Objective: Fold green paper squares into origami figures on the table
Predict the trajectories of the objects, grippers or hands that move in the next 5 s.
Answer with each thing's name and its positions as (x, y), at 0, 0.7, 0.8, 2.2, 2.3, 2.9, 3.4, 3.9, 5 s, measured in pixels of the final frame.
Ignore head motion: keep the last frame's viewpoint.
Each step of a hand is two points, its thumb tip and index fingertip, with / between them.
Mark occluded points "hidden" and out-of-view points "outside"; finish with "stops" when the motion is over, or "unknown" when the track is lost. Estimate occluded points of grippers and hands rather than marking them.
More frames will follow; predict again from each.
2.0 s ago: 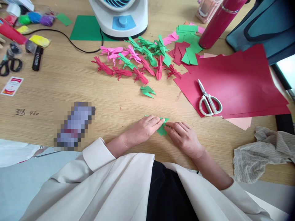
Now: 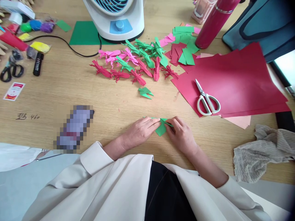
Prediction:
right hand: (167, 125)/(165, 125) (169, 130)/(164, 129) (169, 130)/(163, 129) (169, 133)/(162, 129) (169, 133)/(162, 129) (169, 133)/(162, 128) (170, 133)/(162, 128) (170, 133)/(162, 127) (176, 137)/(167, 132)

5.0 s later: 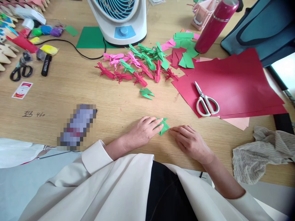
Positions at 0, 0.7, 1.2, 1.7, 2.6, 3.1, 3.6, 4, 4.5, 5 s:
green origami paper: (164, 126) (160, 124) (160, 127) stops
left hand: (155, 130)/(163, 126) (153, 135)/(163, 133) (153, 134)/(159, 133) (159, 125)/(155, 119) (158, 122)/(156, 122) (158, 123)/(159, 121) (159, 122)/(159, 124) (159, 121)/(157, 123) (157, 119)/(157, 122) (156, 115)/(158, 121)
right hand: (176, 137)/(167, 132) (171, 132)/(161, 125) (170, 134)/(161, 128) (170, 133)/(160, 127) (169, 134)/(161, 129) stops

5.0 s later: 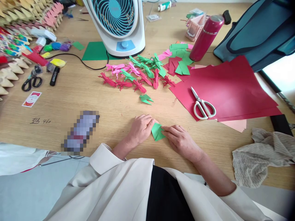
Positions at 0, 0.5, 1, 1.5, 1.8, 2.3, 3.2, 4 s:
left hand: (155, 119)/(158, 125) (159, 124)/(158, 125) (156, 128)/(159, 129) (156, 133)/(161, 131) (155, 134)/(160, 133) (154, 136)/(162, 132) stops
right hand: (168, 137)/(161, 134) (168, 137)/(161, 133) (168, 137)/(162, 133) (168, 136)/(162, 132) (168, 136)/(162, 132) (169, 139)/(161, 134) (170, 140)/(161, 135) (168, 144)/(158, 138)

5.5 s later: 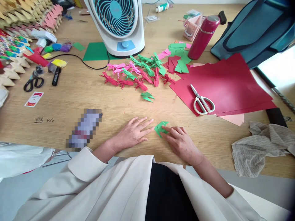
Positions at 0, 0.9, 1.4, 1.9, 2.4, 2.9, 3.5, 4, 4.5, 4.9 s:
green origami paper: (160, 128) (162, 128) (164, 129) (168, 123) (162, 116) (162, 113) (164, 109) (163, 113) (164, 111) (162, 115)
left hand: (148, 138)/(155, 128) (158, 126)/(160, 123) (167, 123)/(165, 122) (169, 114)/(173, 107) (161, 108)/(164, 99) (161, 104)/(160, 99) (166, 109)/(166, 111) (164, 113)/(166, 114) (158, 101)/(165, 110) (165, 112)/(163, 113)
right hand: (169, 139)/(160, 134) (170, 140)/(160, 135) (171, 139)/(163, 135) (169, 119)/(170, 124) (158, 118)/(163, 124) (159, 119)/(160, 125) (162, 117)/(166, 125) (168, 112)/(168, 104) (169, 110)/(171, 110) (165, 114)/(167, 112)

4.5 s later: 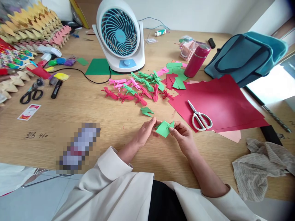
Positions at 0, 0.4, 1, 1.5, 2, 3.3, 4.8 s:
green origami paper: (164, 128) (163, 132) (160, 133) (163, 144) (164, 144) (165, 145) (167, 142)
left hand: (158, 119)/(165, 127) (165, 129)/(163, 129) (162, 130)/(162, 129) (162, 139)/(165, 139) (160, 147)/(165, 145) (164, 142)/(163, 143) (163, 141)/(163, 142)
right hand: (169, 128)/(171, 127) (166, 131)/(167, 129) (167, 134)/(166, 134) (170, 141)/(168, 144) (170, 147)/(167, 146) (170, 142)/(169, 144) (173, 141)/(169, 141)

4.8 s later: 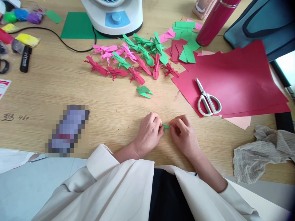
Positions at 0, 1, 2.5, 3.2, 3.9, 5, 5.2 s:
green origami paper: (165, 127) (161, 127) (162, 131) (169, 119) (167, 114) stops
left hand: (161, 126)/(161, 127) (157, 135)/(164, 129) (161, 130)/(163, 126) (172, 117)/(168, 114) (170, 110)/(161, 112) (168, 113)/(161, 114) (168, 113)/(160, 115)
right hand: (172, 127)/(168, 127) (172, 136)/(163, 129) (170, 129)/(168, 129) (174, 109)/(174, 107) (165, 117)/(169, 119) (165, 114)/(166, 117) (165, 115)/(166, 118)

